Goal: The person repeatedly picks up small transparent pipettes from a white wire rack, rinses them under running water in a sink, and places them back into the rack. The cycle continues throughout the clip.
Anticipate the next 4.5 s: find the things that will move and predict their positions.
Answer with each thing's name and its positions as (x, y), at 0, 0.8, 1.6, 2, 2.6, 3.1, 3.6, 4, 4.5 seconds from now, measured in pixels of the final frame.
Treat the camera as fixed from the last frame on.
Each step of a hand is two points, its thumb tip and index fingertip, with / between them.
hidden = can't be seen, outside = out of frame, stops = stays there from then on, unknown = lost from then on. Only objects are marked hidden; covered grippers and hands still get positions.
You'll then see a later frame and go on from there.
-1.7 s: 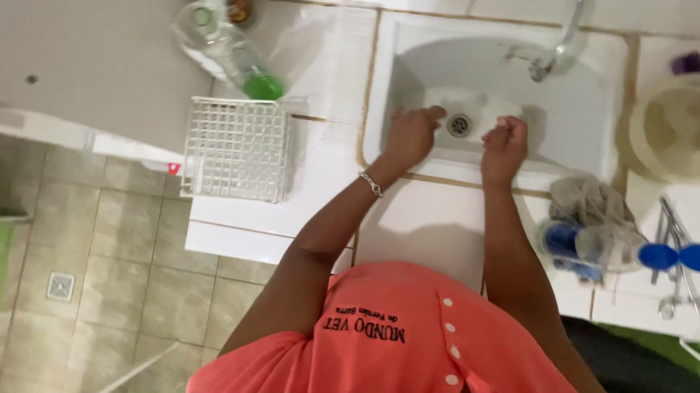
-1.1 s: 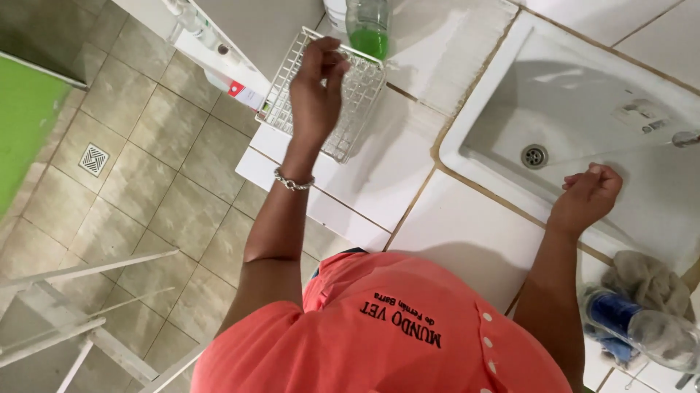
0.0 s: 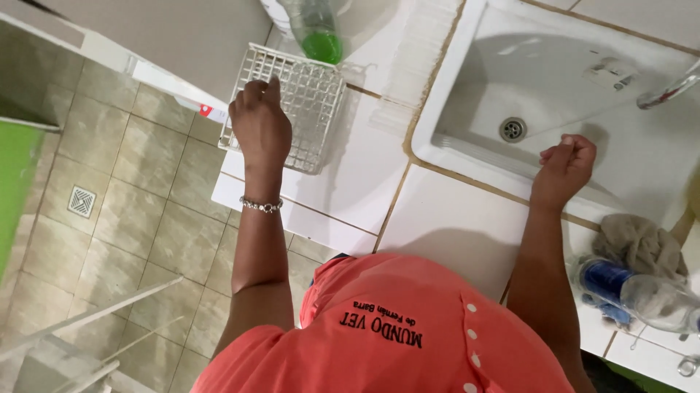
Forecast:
clear test tube: hidden outside (574, 129) (580, 125) (587, 122) (578, 129) (584, 118) (600, 113) (624, 48)
left hand: (261, 113)/(273, 77) outside (563, 144)/(606, 102) (580, 124)/(583, 118) (586, 122)/(592, 119) (569, 115)/(607, 101) (580, 120)/(592, 115) (589, 116)/(610, 108) (625, 60)/(627, 12)
right hand: (571, 141)/(565, 139) (575, 136)/(569, 134) (572, 139)/(577, 128) (582, 136)/(589, 125) (576, 137)/(581, 130) (580, 139)/(584, 133) (592, 141)/(603, 136) (594, 142)/(600, 137) (597, 144)/(598, 138)

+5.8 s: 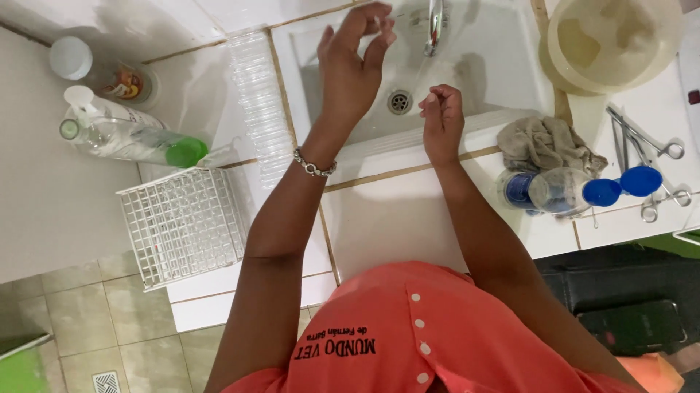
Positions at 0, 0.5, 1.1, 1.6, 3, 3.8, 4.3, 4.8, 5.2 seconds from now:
clear test tube: (385, 26) (390, 105) (329, 154) (134, 235) hidden hidden hidden hidden hidden
clear test tube: hidden hidden hidden hidden hidden (272, 64) (412, 84) stops
left hand: (388, 34)/(388, 18) (388, 112)/(393, 86) (326, 163)/(333, 136) (146, 232)/(123, 227) (235, 122)/(198, 114) (296, 64)/(238, 49) (412, 72)/(416, 79) stops
right hand: (433, 95)/(432, 91) (435, 94)/(432, 90) (421, 97)/(420, 101) (418, 100)/(416, 103) (422, 99)/(418, 100) (418, 99)/(414, 97) (420, 97)/(419, 78) stops

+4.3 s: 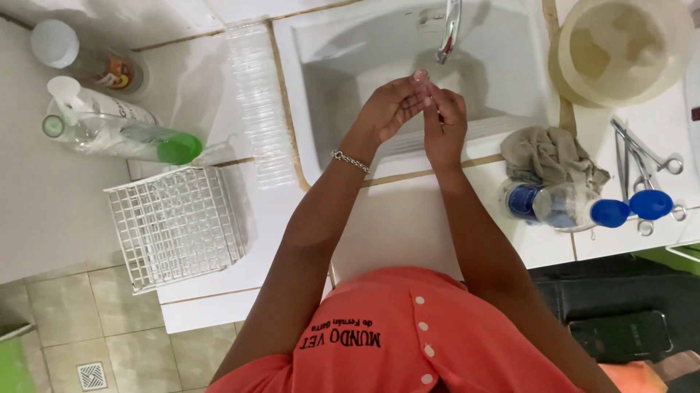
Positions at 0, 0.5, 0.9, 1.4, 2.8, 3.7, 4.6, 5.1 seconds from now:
clear test tube: (421, 85) (424, 86) (425, 85) (424, 85) (426, 85) (423, 66) (427, 69) (400, 62)
left hand: (422, 72)/(425, 80) (424, 71)/(428, 81) (422, 73)/(426, 82) (423, 75)/(427, 83) (428, 91)/(427, 74) (423, 72)/(424, 63) (418, 64)/(416, 60) (400, 70)/(394, 31)
right hand: (430, 99)/(430, 80) (433, 98)/(430, 82) (431, 95)/(428, 80) (432, 98)/(429, 83) (425, 103)/(427, 87) (439, 97)/(437, 89) stops

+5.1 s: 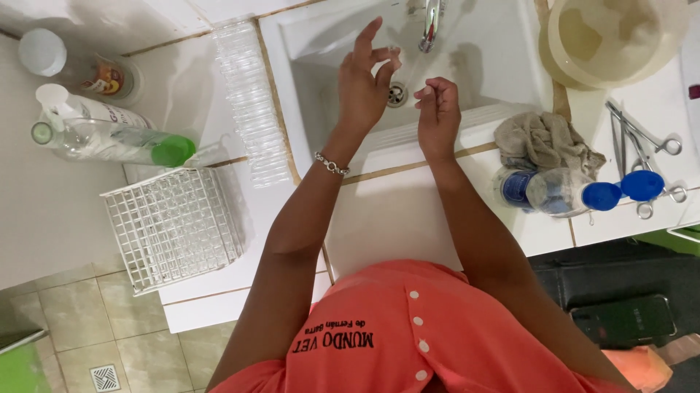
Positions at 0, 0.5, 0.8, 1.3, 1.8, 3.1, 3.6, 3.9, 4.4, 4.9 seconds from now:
clear test tube: (387, 55) (337, 14) (336, 51) (400, 62) (415, 63) (321, 74) (170, 217) (128, 248) (156, 244) hidden
left hand: (389, 63)/(379, 23) (359, 16)/(335, 6) (334, 60)/(338, 47) (394, 62)/(393, 62) (402, 64)/(409, 66) (321, 87)/(320, 68) (187, 218)/(165, 211) (136, 251)/(112, 249) (159, 251)/(151, 235) (220, 143)/(190, 136)
right hand: (430, 88)/(427, 83) (430, 93)/(426, 88) (427, 94)/(424, 89) (430, 96)/(426, 91) (429, 93)/(425, 91) (422, 93)/(419, 87) (418, 97)/(415, 95) (412, 100)/(409, 96) (412, 100)/(410, 98) (419, 97)/(415, 93)

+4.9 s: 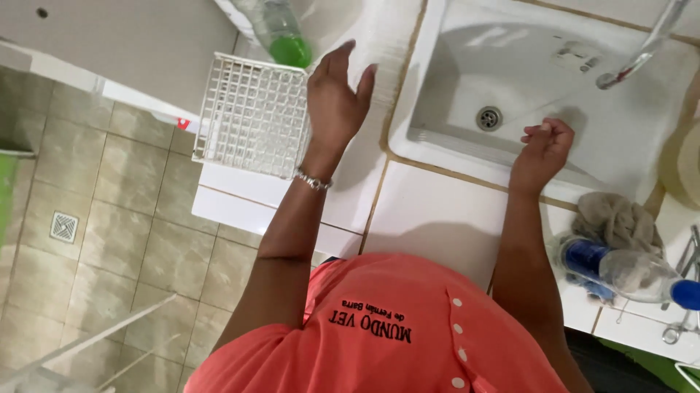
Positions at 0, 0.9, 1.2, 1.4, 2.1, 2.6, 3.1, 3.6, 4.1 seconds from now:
clear test tube: hidden outside (539, 106) (552, 116) (564, 104) (559, 92) (524, 109) (551, 132) (590, 128)
left hand: (370, 65)/(349, 44) outside (537, 122)/(558, 60) (541, 130)/(578, 88) (566, 100)/(576, 96) (555, 76)/(563, 62) (501, 96)/(507, 101) (493, 133)/(483, 123) (483, 130)/(478, 127)
right hand: (549, 127)/(547, 122) (549, 123)/(546, 118) (549, 121)/(551, 108) (547, 124)/(556, 110) (547, 122)/(559, 112) (551, 123)/(551, 119) (538, 117)/(557, 103) (553, 130)/(561, 119) (602, 132)/(605, 123)

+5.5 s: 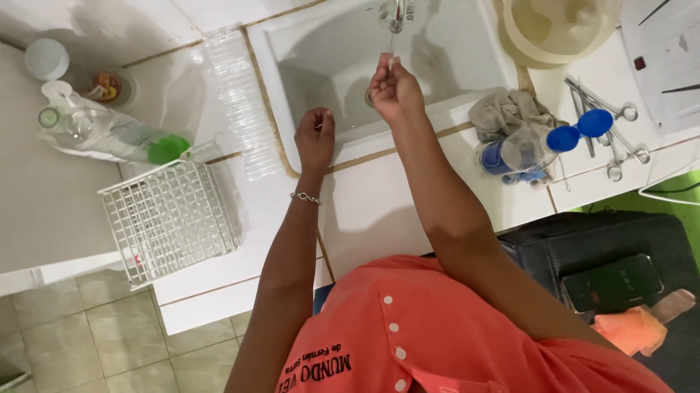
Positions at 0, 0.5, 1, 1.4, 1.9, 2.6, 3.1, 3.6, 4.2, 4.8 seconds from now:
clear test tube: (390, 59) (363, 73) (342, 79) (375, 60) (394, 55) (398, 54) (373, 68) (337, 34) (324, 95) (308, 105)
left hand: (329, 114)/(331, 115) (341, 115)/(338, 114) (343, 86)/(340, 79) (354, 98)/(337, 79) (325, 118)/(325, 121) (322, 118)/(325, 120) (322, 119)/(325, 119) (323, 120)/(326, 120) (331, 108)/(320, 99) (318, 103)/(310, 91)
right hand: (394, 59)/(389, 59) (361, 74)/(365, 72) (340, 83)/(345, 77) (382, 61)/(381, 60) (399, 56)/(389, 52) (403, 55)/(398, 50) (380, 53)/(372, 56) (337, 44)/(342, 47) (326, 76)/(329, 75) (308, 100)/(306, 92)

